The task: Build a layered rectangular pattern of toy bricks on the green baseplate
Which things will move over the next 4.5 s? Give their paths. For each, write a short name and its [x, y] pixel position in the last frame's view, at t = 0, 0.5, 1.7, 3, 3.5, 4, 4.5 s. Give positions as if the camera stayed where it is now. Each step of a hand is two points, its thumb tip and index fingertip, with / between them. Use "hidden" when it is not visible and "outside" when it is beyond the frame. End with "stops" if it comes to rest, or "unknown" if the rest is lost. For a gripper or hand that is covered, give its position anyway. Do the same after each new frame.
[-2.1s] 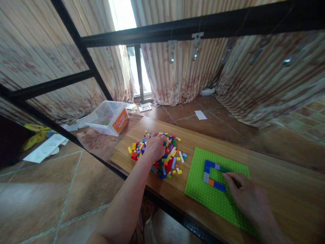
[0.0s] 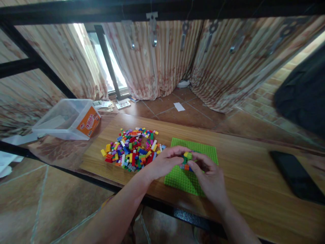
dark green toy brick: [185, 160] [187, 164] hidden [186, 157] [202, 164] [201, 167] [201, 168]
lime green toy brick: [188, 155] [192, 158] hidden hidden hidden hidden [162, 158]
left hand: [186, 162]/[194, 154] [194, 157]/[194, 154] [166, 147]/[169, 146] [182, 158]/[189, 148] [182, 157]/[186, 151] [182, 158]/[187, 153] [191, 171]/[199, 169]
right hand: [189, 162]/[189, 156] [191, 162]/[189, 161] [188, 164]/[187, 161] [187, 161]/[187, 153] [203, 169]/[201, 161] [201, 172]/[199, 165] [201, 172]/[198, 165]

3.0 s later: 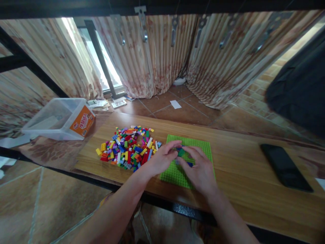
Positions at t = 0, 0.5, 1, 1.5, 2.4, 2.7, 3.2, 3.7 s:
dark green toy brick: [181, 152] [197, 159] [195, 162] [195, 163] [195, 163] [194, 163] [196, 162] hidden
left hand: [176, 154]/[183, 144] [176, 153]/[181, 147] [177, 154]/[181, 149] [186, 166]/[193, 164] [186, 172]/[196, 165] [186, 171]/[196, 165] [187, 171]/[196, 166] [190, 173]/[196, 165]
right hand: [181, 157]/[182, 149] [197, 163]/[195, 156] [195, 167]/[193, 160] stops

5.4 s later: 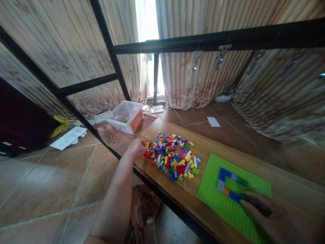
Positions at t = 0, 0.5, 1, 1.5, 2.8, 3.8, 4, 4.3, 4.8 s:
yellow toy brick: hidden [200, 153] [261, 190] [260, 189] [256, 188] [258, 186] stops
left hand: [146, 150]/[146, 147] [193, 156]/[194, 148] [246, 192]/[246, 175] [256, 191]/[255, 184] [241, 191]/[244, 179] [241, 199]/[249, 195] stops
right hand: [242, 201]/[242, 197] [268, 195]/[264, 189] [248, 193]/[245, 183] [244, 192]/[242, 179] [247, 192]/[245, 182] [254, 186]/[246, 186] [253, 186]/[246, 187] stops

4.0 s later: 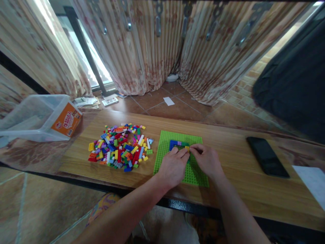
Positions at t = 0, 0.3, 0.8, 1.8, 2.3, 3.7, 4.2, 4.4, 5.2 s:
yellow toy brick: [187, 148] [187, 148] [187, 149] [186, 156] stops
left hand: [184, 162]/[190, 155] [185, 162]/[190, 156] [184, 161]/[190, 155] [177, 149]/[185, 145] [163, 137]/[168, 132] [172, 151]/[177, 147] [172, 151]/[178, 148] stops
right hand: [191, 148]/[188, 150] [191, 147]/[188, 150] [190, 147]/[188, 150] [195, 144]/[192, 146] [175, 160]/[177, 142] [188, 152]/[184, 149] [188, 152]/[182, 150] stops

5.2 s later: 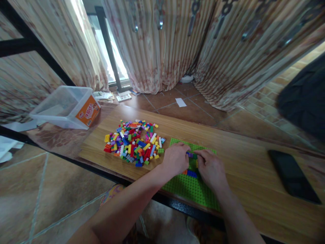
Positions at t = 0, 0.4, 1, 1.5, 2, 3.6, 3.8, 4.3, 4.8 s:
black smartphone: [292, 175] [292, 175] [292, 175] [285, 166] [286, 167] [304, 198] stops
right hand: [199, 155]/[193, 153] [202, 153]/[196, 152] [240, 150]/[239, 147] [270, 165]/[297, 170] [273, 164]/[295, 168] unknown

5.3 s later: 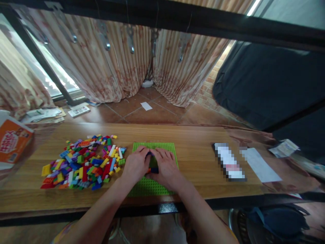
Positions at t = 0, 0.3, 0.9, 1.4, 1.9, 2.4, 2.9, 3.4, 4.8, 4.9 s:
right hand: [148, 175]/[149, 151] [149, 173]/[149, 151] [152, 170]/[151, 152] [156, 164]/[154, 151] [166, 153]/[162, 151] [166, 155]/[163, 152] [165, 154]/[164, 151] [164, 154]/[163, 152] [165, 153]/[166, 144] [165, 153]/[166, 145]

